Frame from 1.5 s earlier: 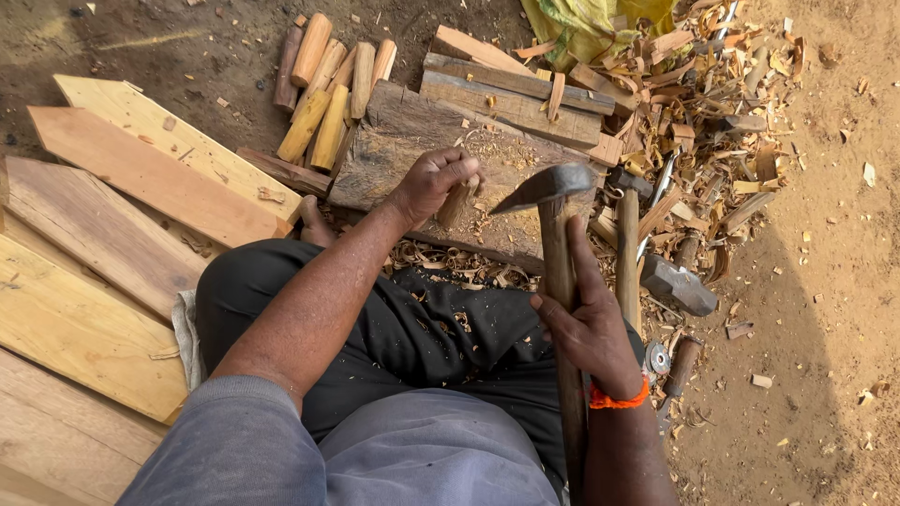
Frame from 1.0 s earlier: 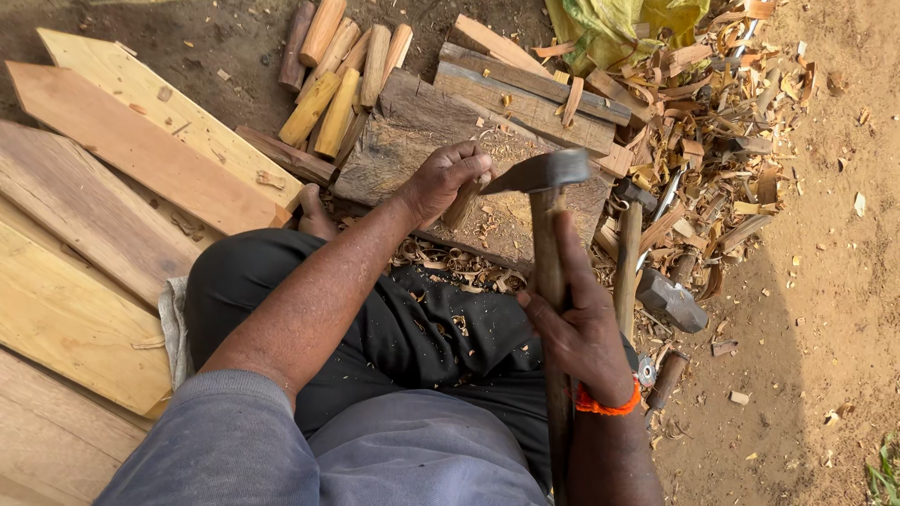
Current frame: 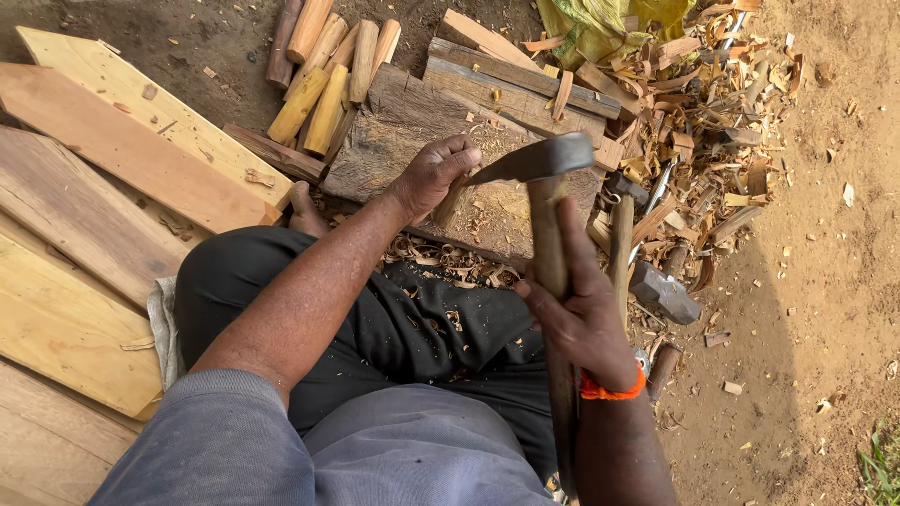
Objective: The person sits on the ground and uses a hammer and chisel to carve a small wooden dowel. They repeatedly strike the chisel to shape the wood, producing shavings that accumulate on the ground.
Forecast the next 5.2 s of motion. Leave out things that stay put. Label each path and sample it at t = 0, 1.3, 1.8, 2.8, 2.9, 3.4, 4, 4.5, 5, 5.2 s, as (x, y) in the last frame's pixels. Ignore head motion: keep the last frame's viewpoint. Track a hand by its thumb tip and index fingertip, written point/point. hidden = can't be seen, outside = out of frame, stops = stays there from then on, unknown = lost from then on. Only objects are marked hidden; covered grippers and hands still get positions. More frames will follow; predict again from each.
adze with wooden handle: (550, 243) (614, 289) (629, 285) (620, 285) (619, 287) (632, 293) (611, 286) (608, 283) (576, 266) (628, 260)
light brown wooden dowel: (450, 198) hidden (315, 95) stops
dark reddish-brown wood piece: (274, 152) (274, 152) (274, 152) (329, 154) (326, 142) (387, 82) (486, 149) (487, 189) (479, 181) (473, 181)
left hand: (476, 152)/(475, 165) (331, 60)/(302, 33) (477, 264)/(487, 228) (316, 174)/(337, 136) (314, 164)/(330, 123) (383, 61)/(402, 27) (490, 124)/(497, 116) (469, 195)/(478, 165) (500, 131)/(503, 147) (493, 139)/(494, 151)
right hand: (517, 287)/(558, 204) (603, 334)/(585, 253) (613, 332)/(608, 247) (606, 331)/(594, 247) (606, 331)/(595, 248) (617, 342)/(606, 254) (602, 343)/(581, 254) (595, 331)/(582, 251) (554, 307)/(586, 233) (591, 302)/(659, 227)

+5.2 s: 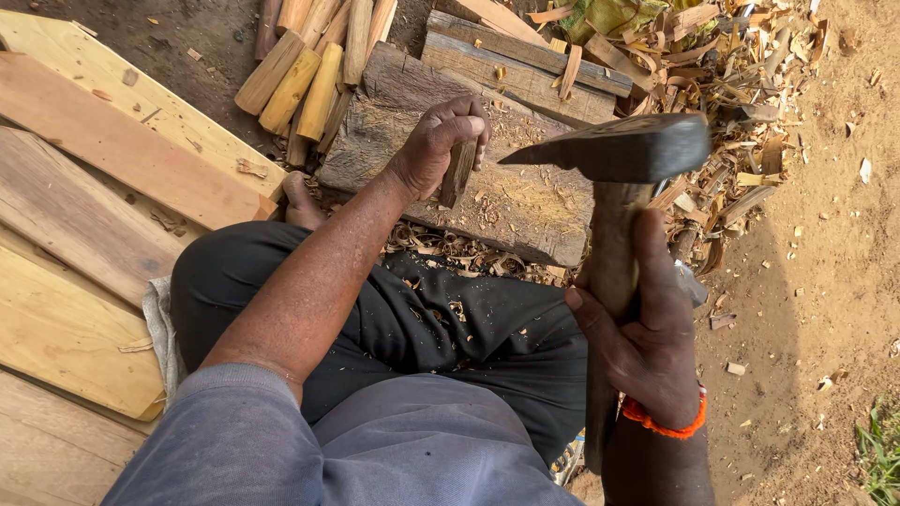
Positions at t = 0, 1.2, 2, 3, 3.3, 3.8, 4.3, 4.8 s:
adze with wooden handle: (613, 253) (583, 256) (540, 260) (542, 256) (548, 251) (539, 259) (560, 260) (557, 259)
dark reddish-brown wood piece: (458, 169) (447, 176) (454, 171) (457, 173) (470, 156) (478, 190) (490, 180) (486, 184)
left hand: (480, 125)/(480, 137) (485, 129)/(482, 136) (488, 102)/(488, 115) (500, 157)/(495, 131) (479, 186)/(475, 136) (456, 187)/(442, 155) (474, 106)/(482, 136) (485, 124)/(490, 144)
right hand: (576, 296)/(645, 220) (545, 283)/(620, 202) (518, 294)/(554, 228) (522, 288)/(559, 221) (526, 290)/(561, 220) (523, 302)/(551, 228) (543, 297)/(575, 229) (540, 295)/(575, 226)

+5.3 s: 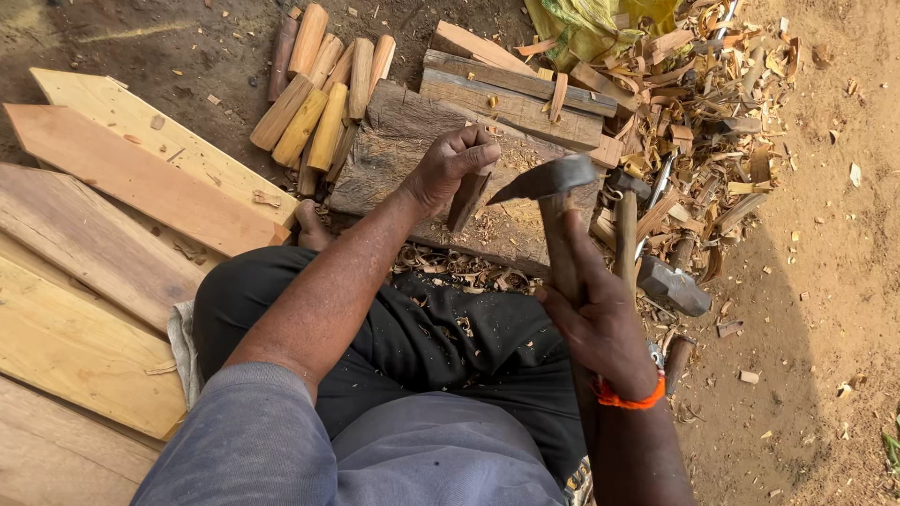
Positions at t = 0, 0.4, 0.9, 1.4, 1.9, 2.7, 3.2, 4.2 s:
adze with wooden handle: (560, 253) (536, 243) (532, 248) (523, 246) (525, 245) (570, 258) (527, 252) (488, 264)
left hand: (490, 148)/(486, 158) (481, 146)/(484, 157) (482, 149)/(481, 157) (484, 148)/(484, 155) (487, 151)/(489, 159) (488, 154)/(490, 162) (482, 152)/(483, 158) (470, 137)/(475, 145)
right hand: (543, 294)/(574, 217) (522, 283)/(558, 200) (519, 279)/(564, 197) (512, 273)/(552, 190) (513, 275)/(550, 189) (537, 291)/(593, 209) (515, 288)/(543, 210) (486, 300)/(495, 224)

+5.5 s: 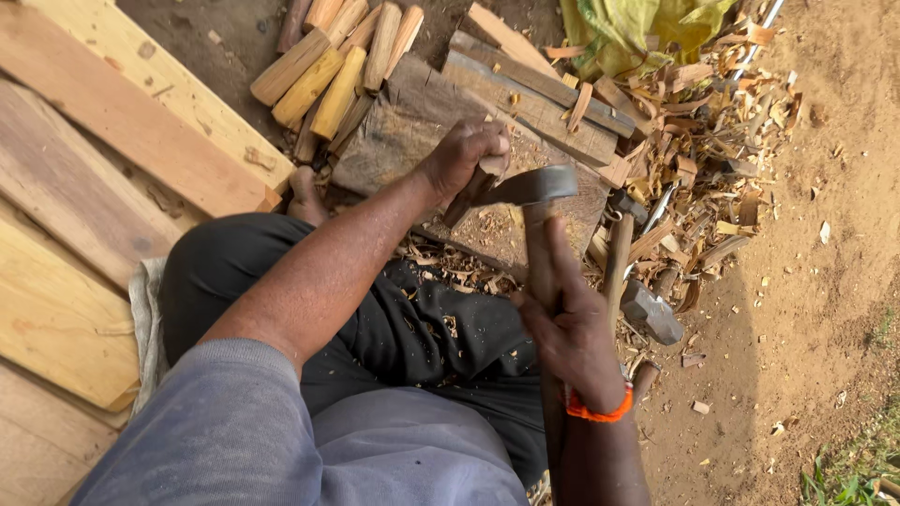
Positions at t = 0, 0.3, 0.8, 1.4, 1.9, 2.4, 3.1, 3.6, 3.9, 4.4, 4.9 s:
adze with wooden handle: (541, 260) (584, 255) (567, 255) (555, 250) (549, 254) (541, 251) (538, 267) (497, 265) (510, 265) (522, 271) (624, 261)
left hand: (499, 138)/(496, 150) (496, 143)/(494, 157) (496, 148)/(495, 162) (498, 143)/(497, 159) (497, 140)/(496, 156) (494, 136)/(488, 153) (486, 127)/(485, 144) (485, 131)/(486, 149) (488, 130)/(486, 148) (488, 107)/(488, 140) (499, 151)/(497, 160)
right hand: (521, 291)/(562, 210) (552, 282)/(631, 204) (547, 280)/(625, 190) (537, 276)/(605, 194) (526, 290)/(568, 211) (520, 283)/(558, 210) (514, 292)/(551, 220) (495, 296)/(523, 226) (499, 295)/(529, 225) (501, 301)/(534, 236) (577, 293)/(655, 214)

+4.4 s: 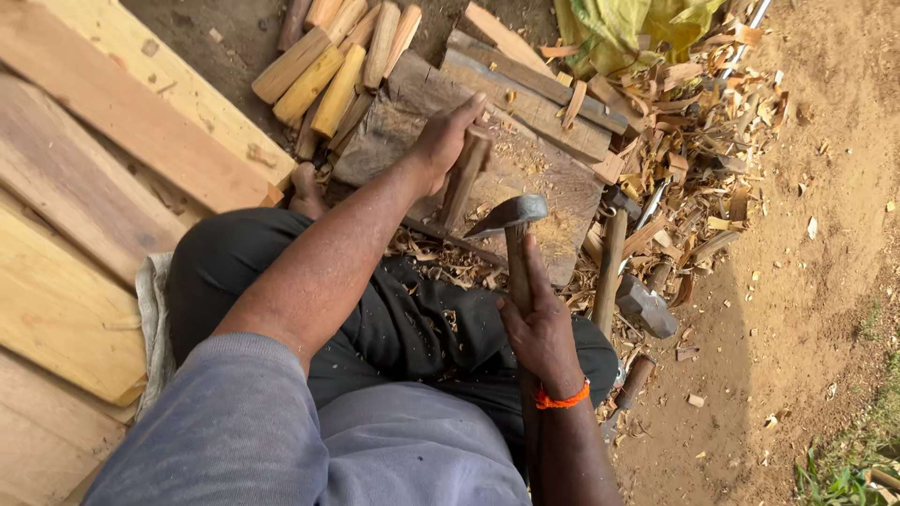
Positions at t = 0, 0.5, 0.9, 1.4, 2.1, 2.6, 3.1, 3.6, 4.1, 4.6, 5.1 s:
adze with wooden handle: (519, 271) (620, 260) (633, 253) (604, 256) (516, 250) (517, 252) (501, 267) (503, 268) (623, 269) (606, 268) (582, 266)
left hand: (484, 108)/(483, 142) (494, 152)/(493, 161) (493, 151)/(490, 159) (492, 145)/(489, 154) (492, 138)/(492, 150) (488, 137)/(488, 148) (486, 134)/(487, 145) (483, 129)/(483, 147) (486, 145)/(482, 155) (485, 135)/(476, 147) (483, 137)/(480, 149)
right hand: (499, 301)/(530, 236) (573, 292)/(649, 213) (576, 280)/(669, 201) (558, 295)/(623, 220) (506, 279)/(546, 199) (503, 283)/(544, 203) (490, 296)/(517, 219) (485, 299)/(513, 228) (573, 298)/(651, 226) (553, 292)/(626, 216) (550, 295)/(617, 217)

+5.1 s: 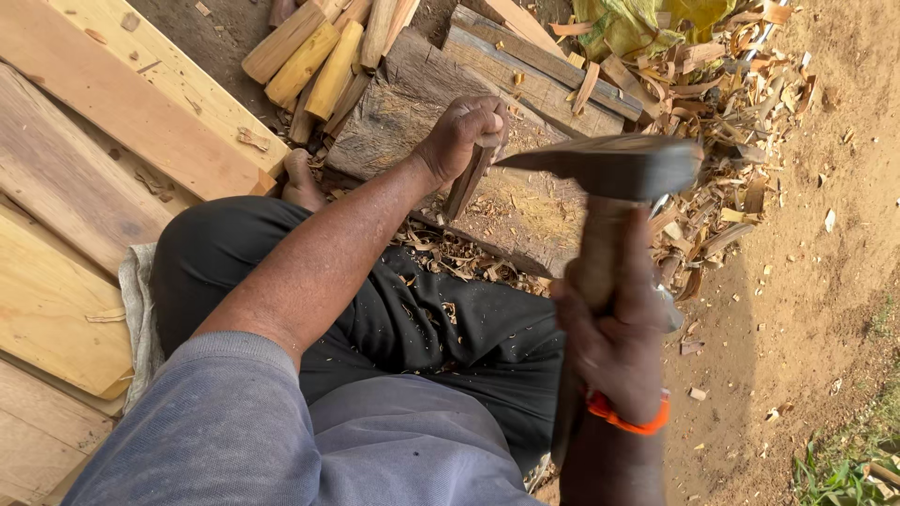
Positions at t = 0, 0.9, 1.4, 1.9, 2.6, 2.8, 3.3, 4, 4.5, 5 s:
adze with wooden handle: (598, 264) (602, 278) (551, 272) (536, 263) (676, 275) (532, 249) (500, 252) (584, 244) (616, 265) (613, 261)
right hand: (561, 292)/(638, 215) (554, 300)/(616, 227) (522, 295)/(561, 224) (518, 295)/(556, 222) (593, 298)/(713, 226) (522, 274)/(570, 191) (497, 289)/(515, 208) (549, 291)/(609, 212) (565, 298)/(648, 225) (560, 295)/(643, 217)

